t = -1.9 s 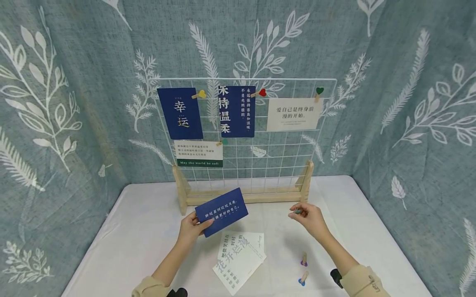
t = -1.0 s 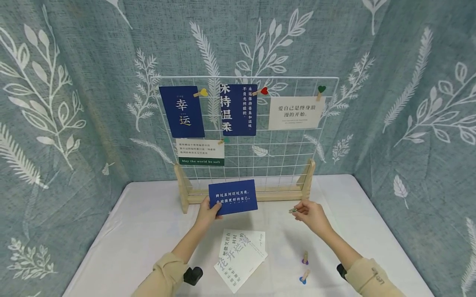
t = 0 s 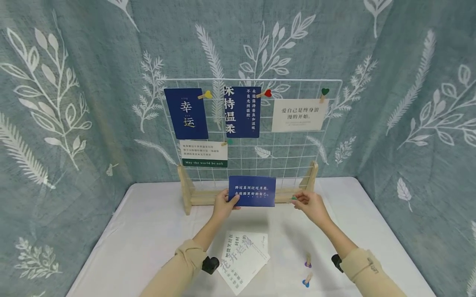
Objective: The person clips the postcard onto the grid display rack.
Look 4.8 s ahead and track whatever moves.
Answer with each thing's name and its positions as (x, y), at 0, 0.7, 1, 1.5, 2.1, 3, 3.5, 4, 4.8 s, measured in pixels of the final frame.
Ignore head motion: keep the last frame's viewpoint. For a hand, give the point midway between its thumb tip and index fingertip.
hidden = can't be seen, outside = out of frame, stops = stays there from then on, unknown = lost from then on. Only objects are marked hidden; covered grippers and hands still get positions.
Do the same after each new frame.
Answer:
navy postcard with two lines of white text: (252, 191) (256, 172) (255, 165) (253, 157) (255, 154) (257, 155) stops
wooden clip with teal heart: (293, 199) (286, 176) (286, 166) (285, 147) (283, 139) (281, 143) stops
left hand: (229, 192) (233, 175) (232, 168) (231, 162) (233, 158) (235, 157) (235, 157) (230, 162) (227, 162)
right hand: (282, 198) (277, 173) (276, 165) (277, 147) (275, 138) stops

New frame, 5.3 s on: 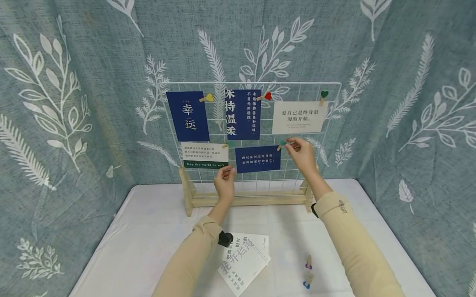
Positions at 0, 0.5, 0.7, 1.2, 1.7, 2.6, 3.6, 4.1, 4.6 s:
left hand: (225, 168) (223, 167) (222, 169) (221, 173) (224, 182) (231, 203) (242, 238) (242, 252) (239, 258)
right hand: (275, 143) (278, 148) (279, 151) (280, 158) (279, 168) (280, 190) (287, 228) (292, 249) (296, 251)

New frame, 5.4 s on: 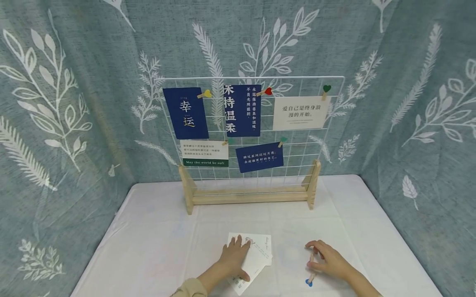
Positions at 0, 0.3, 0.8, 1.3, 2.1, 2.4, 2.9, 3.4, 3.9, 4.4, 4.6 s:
white postcard with large lilac characters: (246, 266) (244, 263) (243, 257) (241, 257) (243, 250) (243, 237) (242, 217) (243, 206) (244, 196) (244, 190) (241, 190)
wooden clip with blue heart: (310, 280) (310, 280) (310, 280) (310, 280) (307, 271) (306, 261) (305, 257) (304, 257) (302, 251) (304, 242) (305, 242)
left hand: (240, 256) (238, 256) (230, 249) (228, 245) (228, 244) (228, 235) (227, 217) (228, 209) (225, 202) (224, 196) (223, 196)
right hand: (294, 251) (295, 251) (296, 253) (298, 256) (293, 265) (294, 257) (293, 252) (293, 253) (291, 248) (287, 239) (288, 240)

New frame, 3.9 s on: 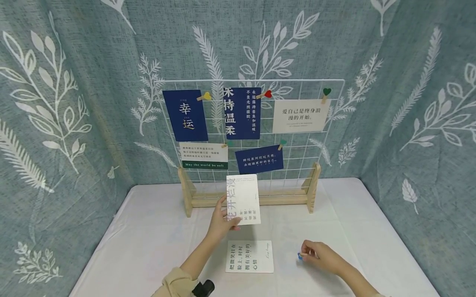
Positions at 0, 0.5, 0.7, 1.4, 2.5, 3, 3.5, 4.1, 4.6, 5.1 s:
white postcard with large lilac characters: (243, 200) (243, 193) (241, 193) (241, 203) (253, 217) (258, 210) (264, 197) (281, 189) (291, 180) (299, 169)
wooden clip with blue heart: (301, 256) (303, 246) (304, 246) (305, 244) (306, 250) (306, 243) (306, 240) (307, 230) (314, 202) (323, 170)
left hand: (224, 205) (223, 199) (222, 199) (221, 206) (229, 210) (236, 210) (239, 196) (254, 185) (266, 180) (276, 165)
right hand: (290, 253) (287, 243) (287, 244) (288, 246) (289, 247) (291, 241) (295, 238) (296, 226) (304, 200) (312, 170)

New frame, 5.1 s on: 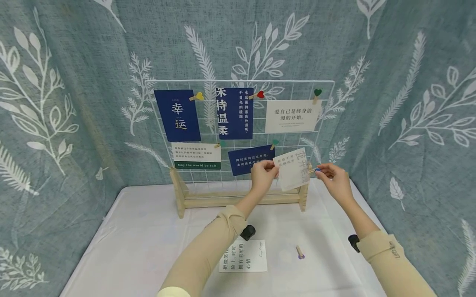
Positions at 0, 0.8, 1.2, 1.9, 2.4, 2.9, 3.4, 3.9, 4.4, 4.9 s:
white postcard with large lilac characters: (292, 169) (297, 153) stops
wooden clip with blue heart: (315, 170) (323, 135) (321, 130) (317, 129) stops
left hand: (268, 165) (276, 144) (277, 142) (276, 141) (275, 140) (273, 142) (273, 143) (261, 159) (250, 175) (238, 169)
right hand: (304, 170) (316, 136) (314, 127) (308, 127) (306, 128) (306, 127) (311, 130) (306, 138) (301, 149) (300, 160)

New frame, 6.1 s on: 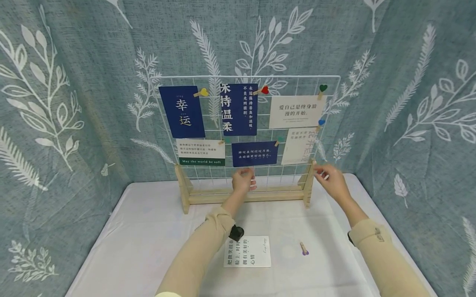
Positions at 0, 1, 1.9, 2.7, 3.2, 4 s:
left hand: (243, 170) (246, 197) (240, 218) (229, 242) (228, 245) (227, 246)
right hand: (303, 171) (302, 191) (290, 213) (292, 231) (291, 235) (292, 235)

